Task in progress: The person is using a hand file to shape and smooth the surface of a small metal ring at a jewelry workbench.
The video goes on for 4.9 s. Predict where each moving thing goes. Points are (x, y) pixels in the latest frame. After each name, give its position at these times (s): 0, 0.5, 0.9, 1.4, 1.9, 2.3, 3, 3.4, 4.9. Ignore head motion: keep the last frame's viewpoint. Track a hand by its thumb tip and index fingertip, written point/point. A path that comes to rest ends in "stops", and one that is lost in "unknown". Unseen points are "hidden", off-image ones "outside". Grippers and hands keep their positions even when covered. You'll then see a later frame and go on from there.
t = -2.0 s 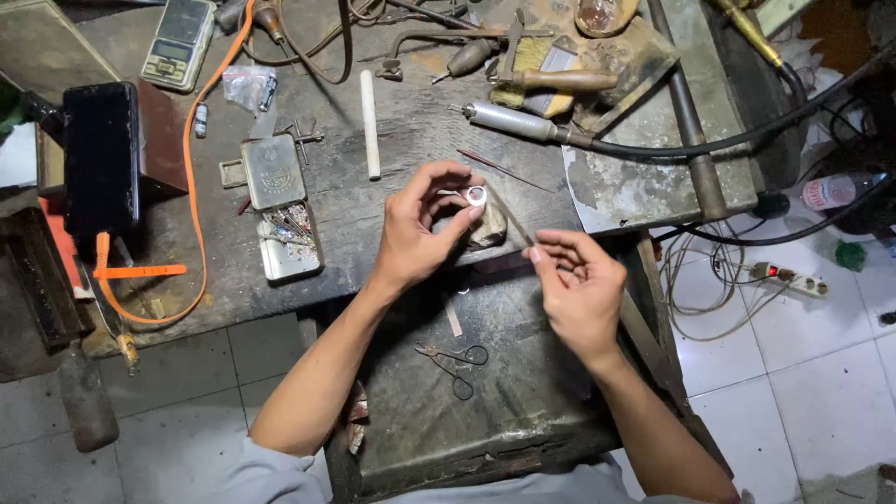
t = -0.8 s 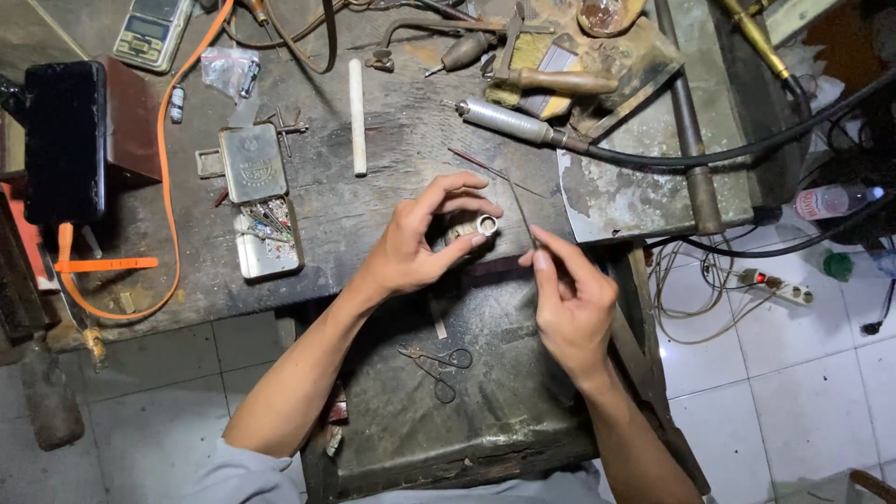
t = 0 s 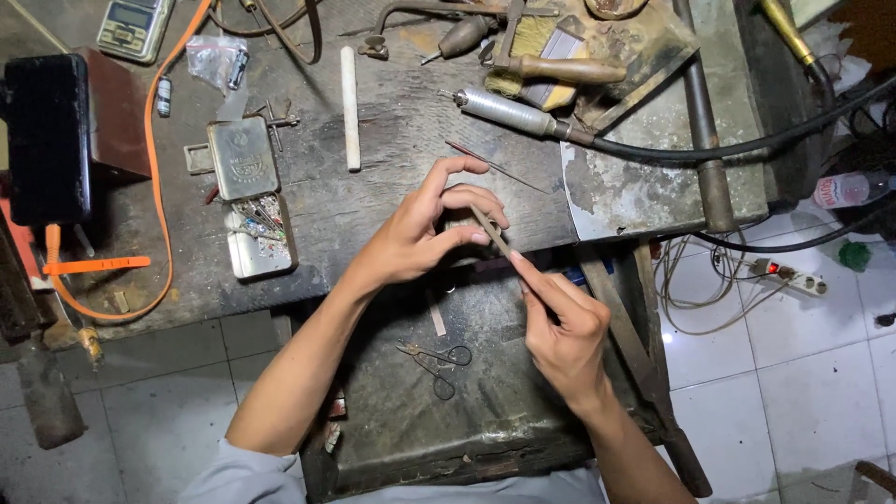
flat metal hand file: (501, 245) (502, 252) (494, 241) (471, 213) (500, 241) (505, 254) (472, 209) (497, 240) (508, 258)
left hand: (487, 240)/(487, 172) (481, 233)/(479, 176) (481, 233)/(476, 179) (483, 239)/(473, 171) (484, 235)/(473, 173) (482, 222)/(468, 183) (484, 231)/(466, 178) (488, 231)/(468, 176) (483, 222)/(469, 187)
right hand: (530, 284)/(511, 260) (531, 296)/(510, 274) (529, 283)/(503, 262) (511, 254)/(483, 236) (533, 290)/(512, 266) (531, 299)/(521, 274) (515, 264)/(491, 245) (528, 285)/(507, 268) (538, 302)/(526, 279)

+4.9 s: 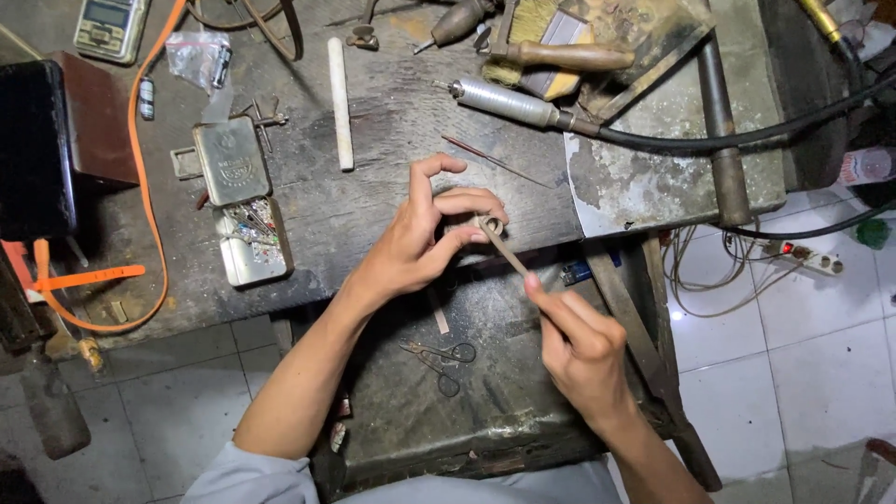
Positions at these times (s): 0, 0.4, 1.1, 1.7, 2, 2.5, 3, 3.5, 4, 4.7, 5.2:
flat metal hand file: (510, 258) (506, 255) (495, 237) (474, 209) (510, 261) (510, 258) (509, 258) (510, 259) (504, 254) stops
right hand: (542, 302)/(528, 280) (539, 300)/(524, 276) (531, 283)/(507, 269) (516, 259)/(489, 247) (542, 313)/(529, 291) (545, 310)/(523, 297) (544, 310)/(522, 297) (542, 311)/(530, 285) (538, 306)/(515, 290) (541, 295)/(517, 283) (538, 300)/(525, 277)

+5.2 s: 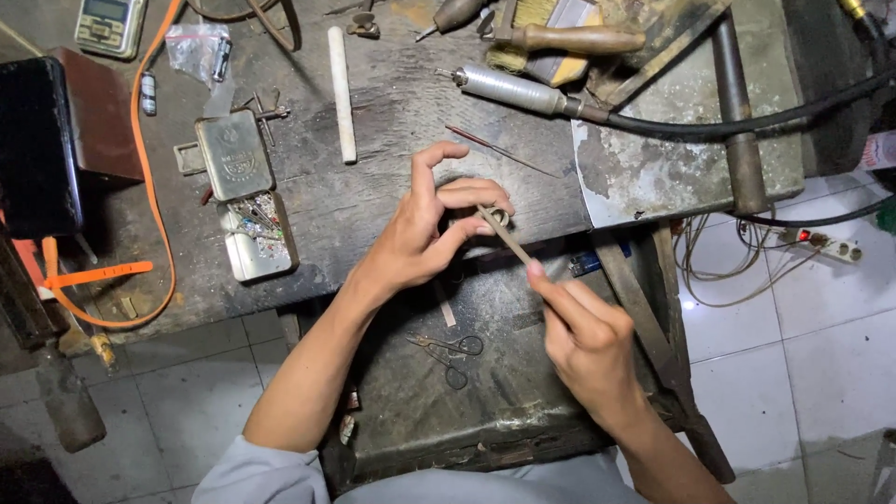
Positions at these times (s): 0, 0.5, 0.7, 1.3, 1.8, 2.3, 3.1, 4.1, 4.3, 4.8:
flat metal hand file: (511, 244) (517, 249) (476, 200) (511, 246) (497, 230) (497, 226) (507, 246) (513, 228) (496, 235) (512, 231)
right hand: (546, 292)/(532, 269) (557, 304)/(532, 286) (526, 254)/(495, 240) (550, 295)/(529, 272) (534, 280)/(521, 254) (529, 276)/(518, 246) (548, 302)/(522, 278) (546, 277)/(527, 249) (532, 287)/(513, 261) (539, 278)/(520, 247)

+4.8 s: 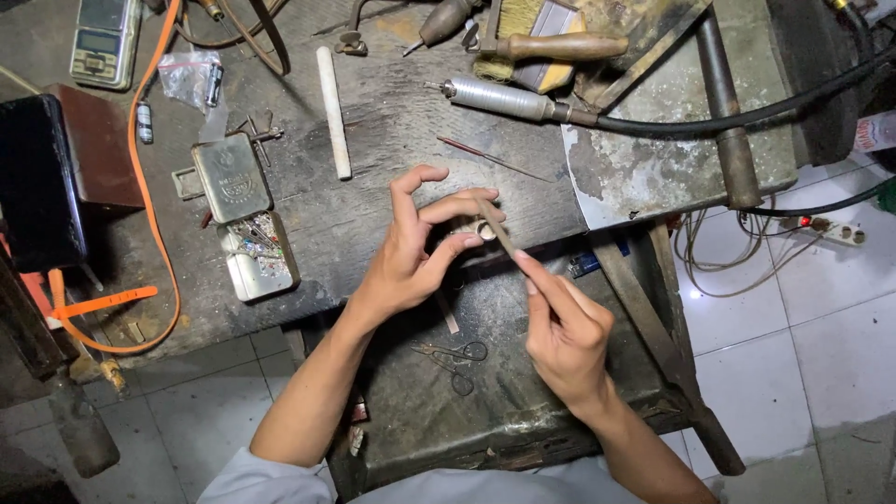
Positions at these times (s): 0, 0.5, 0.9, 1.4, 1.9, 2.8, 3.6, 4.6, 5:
small silver ring: (487, 231) (479, 234) (483, 234) (484, 235) (483, 235) (471, 268) (462, 273) (490, 252) (485, 251)
flat metal hand file: (504, 238) (489, 235) (495, 242) (488, 224) (477, 208) (473, 198) (465, 200) (500, 182) (502, 176)
left hand: (479, 235)/(448, 179) (485, 244)/(470, 220) (476, 236)/(470, 238) (485, 236)/(475, 236) (485, 237)/(475, 231) (151, 213)/(46, 198) (78, 147)/outside (458, 272)/(484, 255) (446, 262)/(473, 260)
right hand: (533, 283)/(513, 254) (525, 286)/(503, 259) (530, 294)/(513, 266) (526, 276)/(503, 249) (518, 263)/(497, 240) (480, 265)/(477, 269) (473, 270)/(470, 272) (505, 246)/(495, 252) (498, 239)/(490, 233)

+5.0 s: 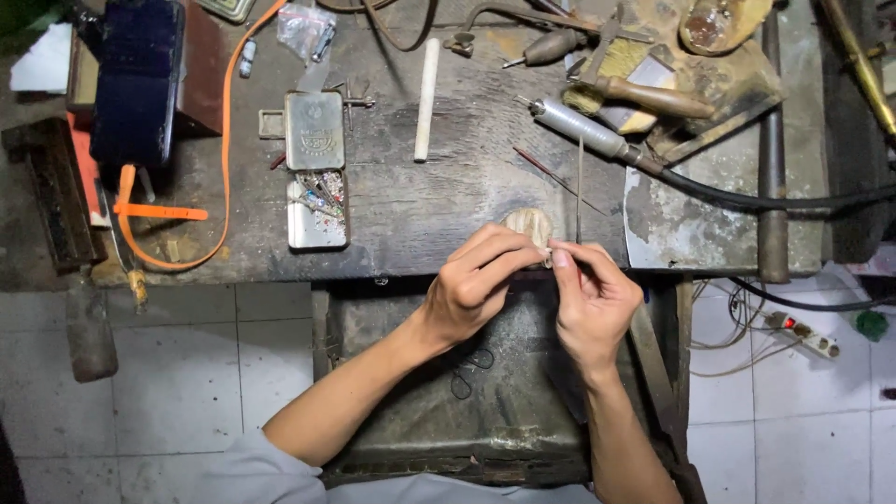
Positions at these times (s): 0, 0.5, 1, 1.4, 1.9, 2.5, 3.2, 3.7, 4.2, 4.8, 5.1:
small silver ring: (550, 256) (534, 240) (533, 241) (518, 246) (494, 276) (554, 244) (551, 241) (545, 245) stops
flat metal hand file: (580, 193) (575, 178) (575, 176) (559, 170) (529, 199) (587, 240) (555, 253) (547, 252) (546, 256) (548, 267) (539, 240)
left hand: (519, 254)/(542, 260) (491, 234)/(484, 243) (211, 146)/(127, 124) (457, 261)/(452, 218) (486, 277)/(486, 262) (552, 248)/(550, 236) (551, 245)/(544, 227) (545, 246)/(536, 235) stops
right hand: (558, 250)/(553, 242) (546, 228)/(541, 229) (544, 235)/(541, 235) (536, 238)/(532, 237) (513, 267)/(510, 258) (590, 292)/(594, 270) (568, 303)/(557, 279) (563, 310)/(549, 282) (562, 311)/(548, 287) (561, 314)/(547, 291) (558, 297)/(543, 272)

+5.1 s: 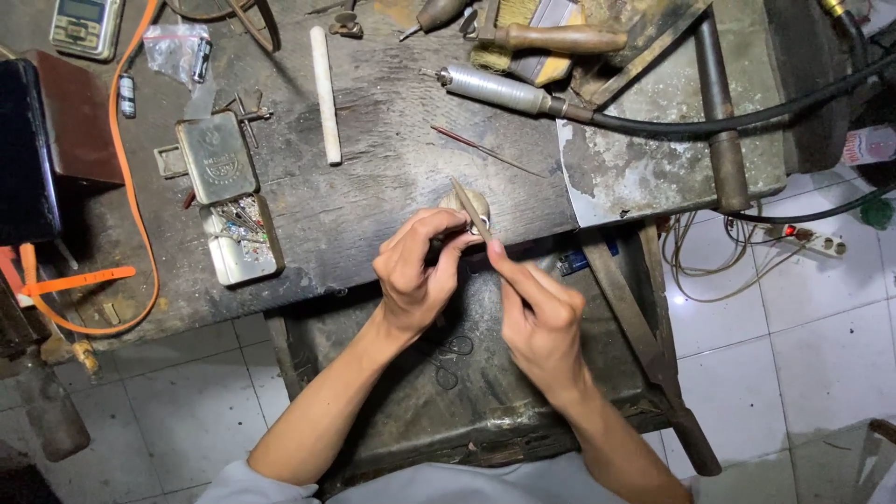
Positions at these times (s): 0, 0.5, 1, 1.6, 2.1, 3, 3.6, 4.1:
flat metal hand file: (476, 220) (487, 234) (492, 243) (490, 241) (488, 230) (483, 229) (472, 201) (478, 220)
right hand: (509, 274)/(486, 253) (515, 287)/(496, 267) (518, 296)/(498, 274) (517, 293)/(496, 273) (515, 285)/(496, 267) (512, 279)/(491, 265) (506, 265)/(485, 249) (509, 283)/(490, 264)

